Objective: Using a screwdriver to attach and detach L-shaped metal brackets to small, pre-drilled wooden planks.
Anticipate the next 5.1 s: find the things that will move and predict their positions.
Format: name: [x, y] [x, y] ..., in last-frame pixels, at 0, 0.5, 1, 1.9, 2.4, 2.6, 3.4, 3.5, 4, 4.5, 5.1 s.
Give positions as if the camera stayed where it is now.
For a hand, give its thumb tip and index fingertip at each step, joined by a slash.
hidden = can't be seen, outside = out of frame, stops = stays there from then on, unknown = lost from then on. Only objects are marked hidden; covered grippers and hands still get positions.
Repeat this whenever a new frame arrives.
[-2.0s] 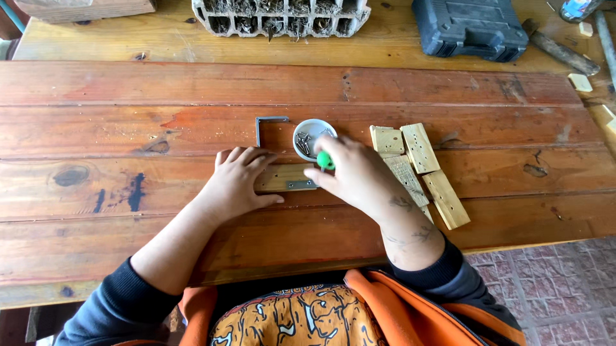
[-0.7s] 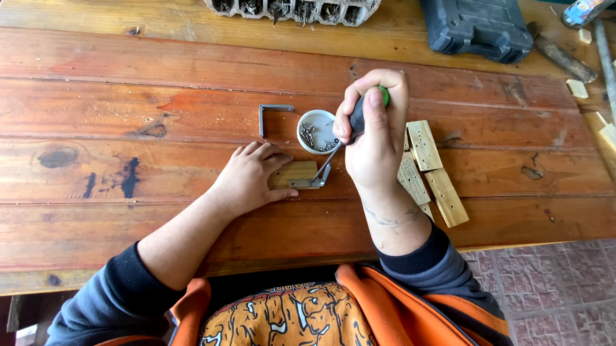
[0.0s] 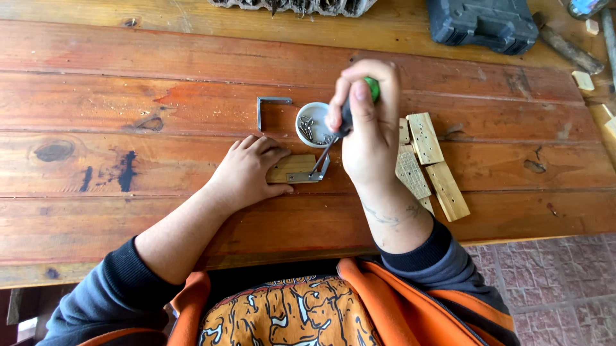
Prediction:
green and black screwdriver: [343, 127] [339, 126] [334, 118] [336, 85] [320, 84] [330, 69] [320, 81] [331, 86] [327, 71] [340, 62] [381, 68]
right hand: [358, 87]/[346, 82] [353, 74]/[341, 78] [342, 73]/[337, 71] [330, 64]/[331, 51] [337, 79]/[306, 89] [359, 64]/[329, 69] [340, 64]/[303, 90] [345, 66]/[315, 100] [349, 63]/[294, 68] [363, 58]/[316, 61] [385, 56]/[389, 11]

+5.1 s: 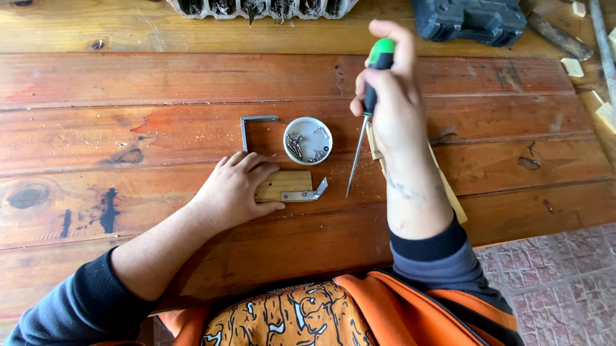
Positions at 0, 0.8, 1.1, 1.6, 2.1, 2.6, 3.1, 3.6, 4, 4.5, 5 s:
green and black screwdriver: [369, 108] [350, 144] [350, 144] [350, 144] [358, 159] [356, 153] [379, 151] [331, 193] [337, 188] [317, 191] [328, 169]
L-shaped metal bracket: [307, 195] [292, 194] [292, 194] [296, 191] [305, 188] [311, 203] [306, 219] [292, 227] stops
right hand: [371, 75]/[372, 27] [298, 188]/[311, 192] [301, 190]/[305, 190] [302, 186]/[299, 182] [348, 126]/[364, 106] [351, 124]/[363, 103] [392, 117]/[408, 82] [369, 142]/[369, 122] [399, 150]/[373, 119] [361, 156]/[343, 125] [365, 134]/[353, 111]

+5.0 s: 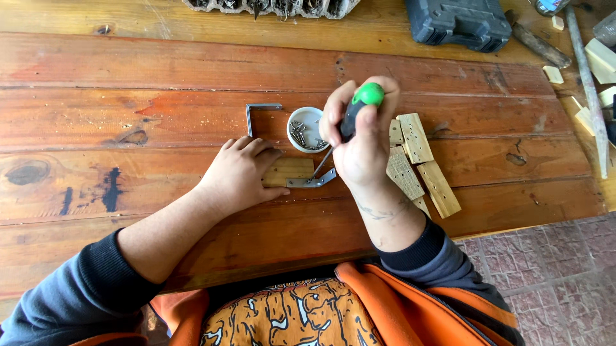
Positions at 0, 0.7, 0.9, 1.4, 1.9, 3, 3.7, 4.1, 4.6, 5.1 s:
green and black screwdriver: [346, 130] [348, 124] [337, 127] [383, 80] [353, 129] [364, 112] [364, 112] [364, 112] [364, 112] [365, 133]
small metal screw: [309, 181] [310, 180] [309, 180] [308, 180] [308, 180] hidden [307, 175] [312, 156] [318, 131] hidden
right hand: [376, 108]/[363, 89] [387, 81]/[333, 88] [347, 111]/[341, 95] [395, 47]/[390, 21] [336, 104]/[344, 85] [308, 178]/[307, 173] [310, 172]/[305, 176] [312, 170]/[308, 174] [317, 140]/[314, 136] [350, 110]/[360, 88]

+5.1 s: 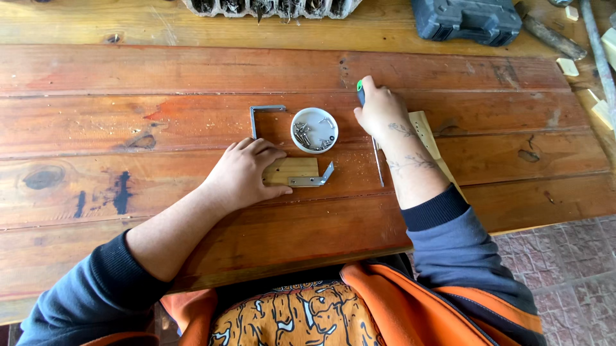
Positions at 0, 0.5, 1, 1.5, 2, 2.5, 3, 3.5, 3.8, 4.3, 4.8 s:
green and black screwdriver: [372, 133] [406, 69] [328, 112] [327, 122] [312, 136] [299, 144] [311, 133] [319, 125] [309, 133] [308, 139] [311, 142]
right hand: [356, 110]/[365, 87] [425, 41]/outside [320, 110]/[351, 58] [315, 121]/[344, 74] [292, 138]/[317, 85] [288, 158]/[274, 106] [311, 114]/[299, 66] [353, 87]/[316, 71] [333, 105]/[305, 89] [333, 109]/[295, 106] [340, 105]/[292, 125]

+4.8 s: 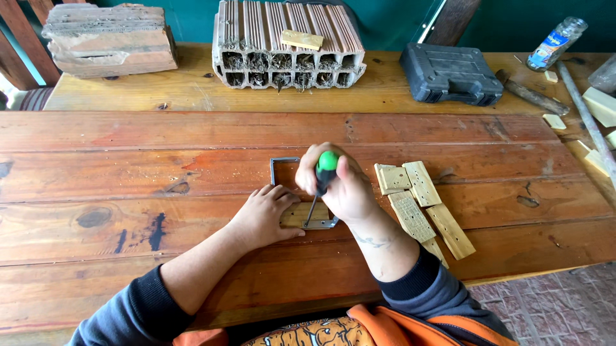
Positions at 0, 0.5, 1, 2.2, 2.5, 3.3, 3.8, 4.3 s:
right hand: [344, 157]/[306, 172] [349, 142]/[311, 166] [345, 143]/[304, 146] [360, 162]/[327, 140] [343, 149]/[300, 151] [329, 164]/[318, 158] [324, 169]/[314, 153] [326, 173]/[303, 171]

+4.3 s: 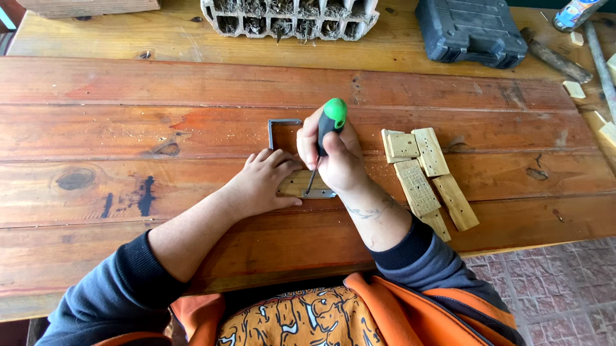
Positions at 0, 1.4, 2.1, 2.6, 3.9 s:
green and black screwdriver: [323, 144] [342, 130] [327, 148] [325, 147] [377, 120]
small metal screw: [306, 192] [306, 193] [306, 193] [306, 193] [316, 144]
left hand: [301, 208]/[298, 168] [305, 199]/[305, 181] [308, 197]/[304, 188] [308, 197]/[312, 186] [314, 150]/[311, 142]
right hand: [332, 136]/[306, 133] [367, 113]/[335, 101] [347, 131]/[315, 136] [343, 131]/[312, 136] [406, 100]/[372, 92]

